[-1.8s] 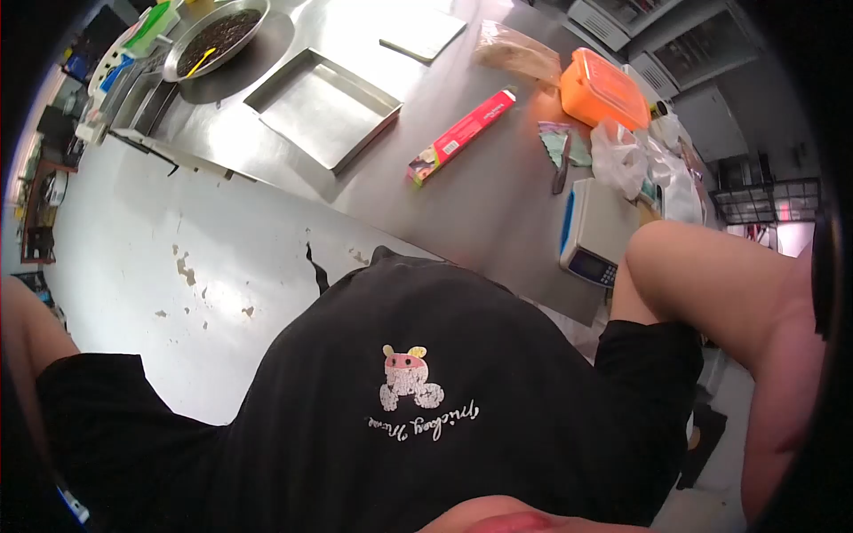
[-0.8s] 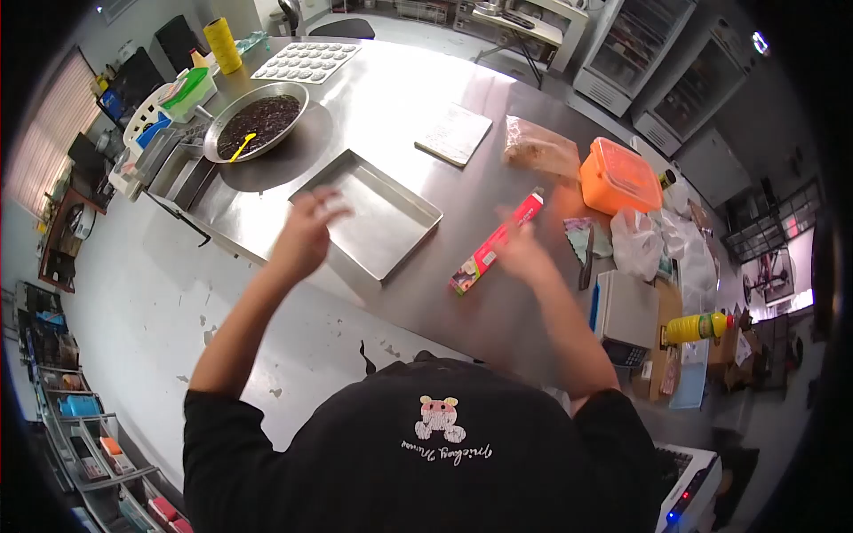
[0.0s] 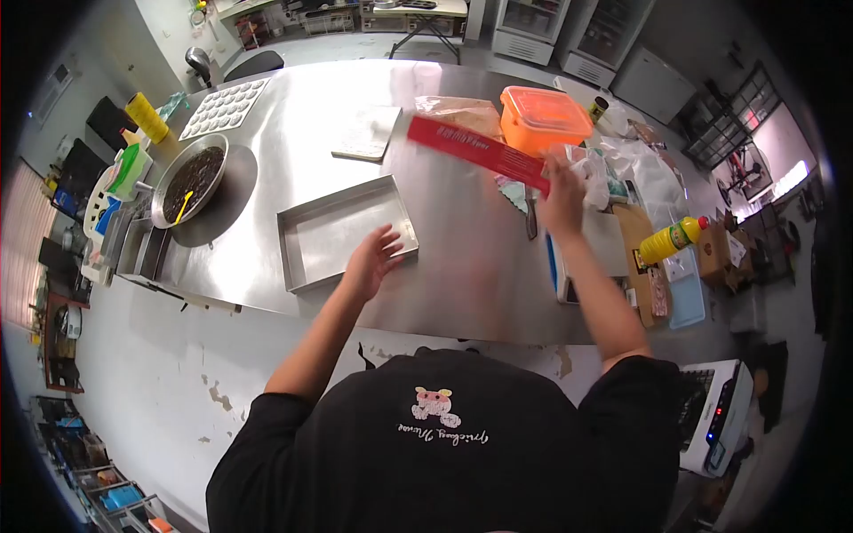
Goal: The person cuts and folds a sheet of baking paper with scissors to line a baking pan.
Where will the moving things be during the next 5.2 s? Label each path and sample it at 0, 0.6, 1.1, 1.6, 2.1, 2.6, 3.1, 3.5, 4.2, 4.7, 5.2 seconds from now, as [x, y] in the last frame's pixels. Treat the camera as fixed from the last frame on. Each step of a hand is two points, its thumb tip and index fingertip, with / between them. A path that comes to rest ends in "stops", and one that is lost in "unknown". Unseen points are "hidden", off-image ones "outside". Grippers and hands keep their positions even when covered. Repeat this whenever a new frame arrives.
red baking paper box: [480, 151] [516, 168] [519, 184] [507, 189] [475, 158] [482, 173] stops
white baking paper roll: hidden hidden hidden [475, 291] [342, 278] [372, 307] [386, 310] [401, 301] [383, 313] [266, 289] [260, 306]
left hand: [377, 233]/[391, 227] [459, 258]/[476, 257] [479, 276]/[487, 269] [468, 281]/[461, 272] [297, 374]/[290, 362] [327, 391]/[324, 379] [341, 388]/[335, 377] [353, 381]/[347, 369] [343, 341]/[332, 328] [282, 298]/[297, 290] [250, 291]/[267, 285]
right hand: [544, 189]/[539, 156] [568, 140]/[557, 142] [581, 144]/[568, 146] [580, 149]/[567, 152] [537, 178]/[531, 156] [692, 450]/[721, 429] [705, 464]/[714, 439] [646, 505]/[642, 514] [442, 316]/[417, 292] [296, 302]/[301, 290] [261, 297]/[253, 263]

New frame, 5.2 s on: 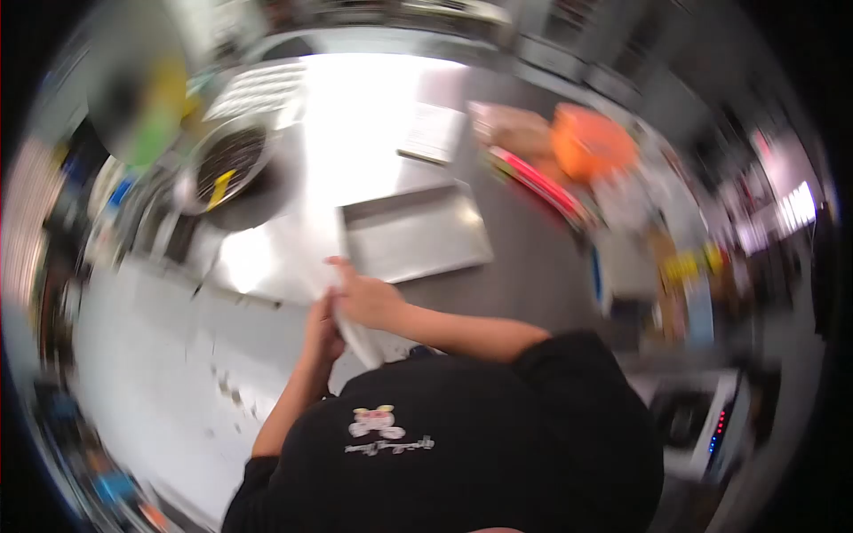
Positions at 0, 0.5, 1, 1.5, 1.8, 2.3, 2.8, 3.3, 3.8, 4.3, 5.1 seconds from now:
white baking paper roll: [340, 309] [195, 387] [193, 473] [170, 461] [146, 462] [100, 459] [103, 470] [107, 479] [94, 457] [97, 430] [64, 431]
left hand: [329, 291]/[345, 285] [199, 388]/[200, 380] [195, 468]/[199, 471] [170, 455]/[178, 460] [144, 459]/[151, 463] [101, 456]/[104, 461] [118, 473]/[123, 477] [102, 472]/[106, 475] [89, 454]/[93, 455] [87, 416]/[90, 415] [64, 434]/[68, 432]
right hand: [344, 300]/[336, 261] [216, 366]/[197, 356] [212, 324]/[213, 318] [117, 328]/[118, 330] [83, 353]/[83, 356] [87, 351]/[89, 350] [64, 428]/[64, 431] unknown

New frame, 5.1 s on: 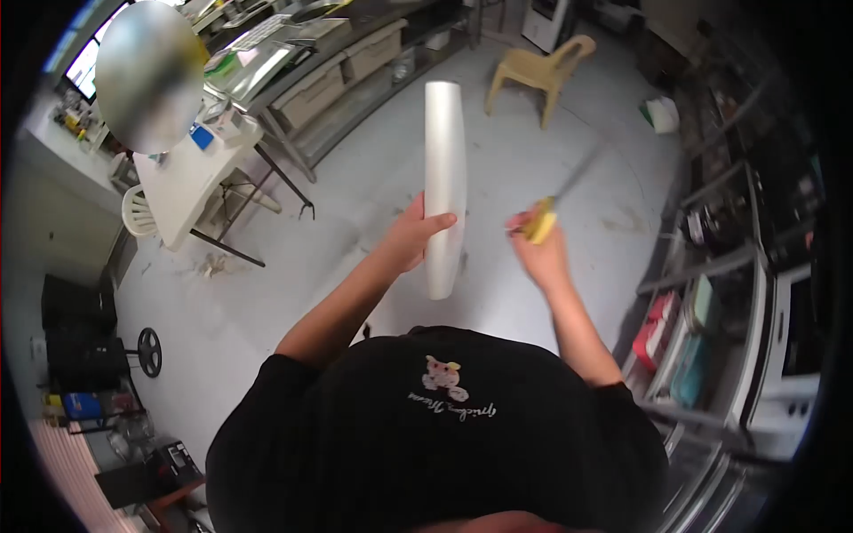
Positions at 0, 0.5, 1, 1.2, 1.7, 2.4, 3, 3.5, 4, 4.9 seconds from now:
white baking paper roll: [444, 189] [433, 28] outside outside outside outside outside outside outside outside
yellow-handled scissors: [553, 204] [459, 22] outside outside outside outside outside outside outside outside
left hand: [451, 217]/[447, 192] [438, 33]/[437, 35] outside outside outside outside outside outside outside outside
right hand: [517, 232]/[524, 220] [444, 38]/[450, 33] outside outside outside outside outside outside outside outside

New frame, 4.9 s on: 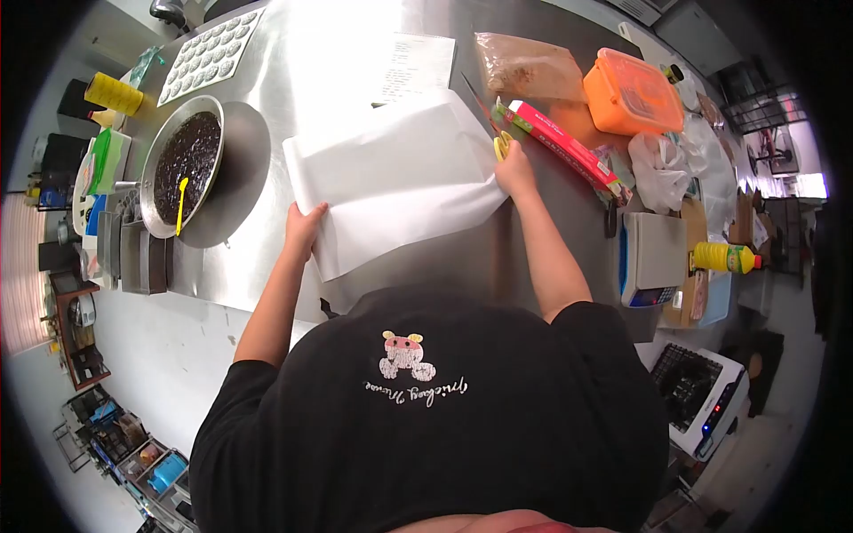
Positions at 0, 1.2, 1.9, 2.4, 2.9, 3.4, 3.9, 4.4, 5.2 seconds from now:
white baking paper roll: [308, 204] [308, 204] [329, 293] [320, 281] [312, 283] [308, 274] stops
yellow-handled scissors: [494, 129] [496, 142] [442, 129] [416, 111] [418, 102] stops
left hand: [324, 205]/[311, 202] [327, 209]/[305, 200] [342, 283]/[319, 284] [331, 271]/[309, 277] [327, 272]/[306, 276] [320, 263]/[304, 269] stops
right hand: [502, 159]/[509, 146] [501, 161]/[508, 146] [464, 151]/[461, 131] [442, 129]/[437, 111] stops

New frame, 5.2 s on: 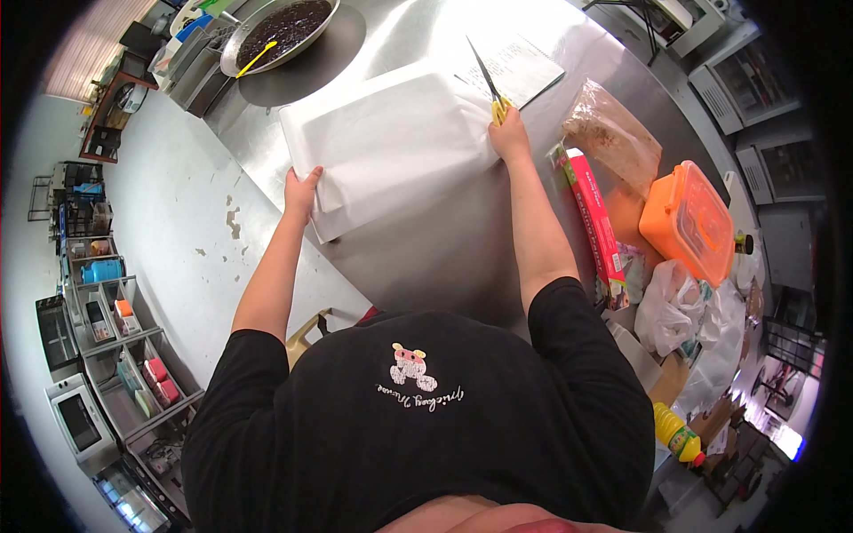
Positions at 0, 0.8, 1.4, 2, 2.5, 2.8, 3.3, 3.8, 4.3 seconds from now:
yellow-handled scissors: [494, 95] [494, 101] [501, 108] [496, 108] [496, 107] [496, 106] [499, 104] [556, 150] [516, 247]
right hand: [493, 122]/[508, 112] [489, 127]/[509, 114] [490, 131]/[511, 120] [489, 135]/[511, 119] [488, 133]/[510, 119] [487, 132]/[510, 118] [492, 126]/[513, 118] [536, 161]/[553, 160] [505, 265]/[506, 262]

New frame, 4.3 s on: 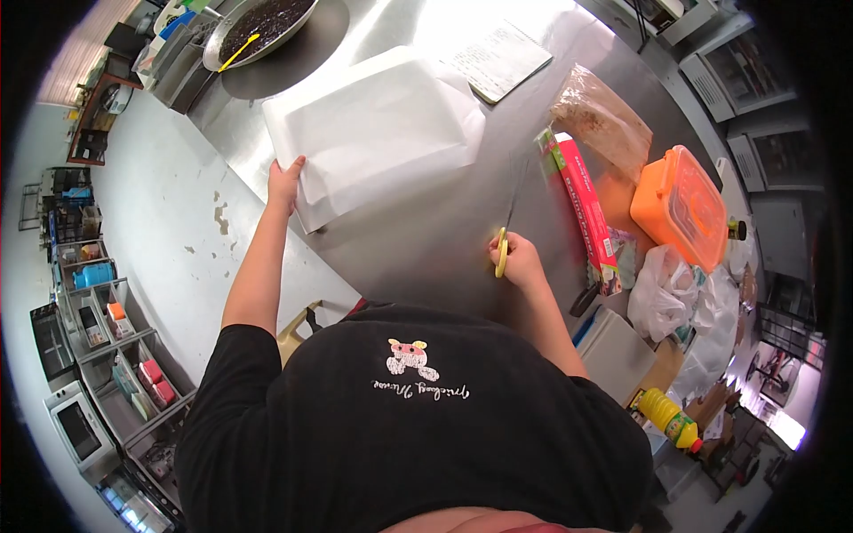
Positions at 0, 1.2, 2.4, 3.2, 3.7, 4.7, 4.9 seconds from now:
yellow-handled scissors: [505, 233] [493, 203] [419, 271] [347, 261] [345, 266] [188, 105] [174, 99]
right hand: [494, 251]/[495, 248] [491, 215]/[497, 232] [417, 286]/[424, 290] [343, 279]/[353, 285] [341, 285]/[355, 292] [180, 138]/[211, 123] [166, 128]/[199, 106]

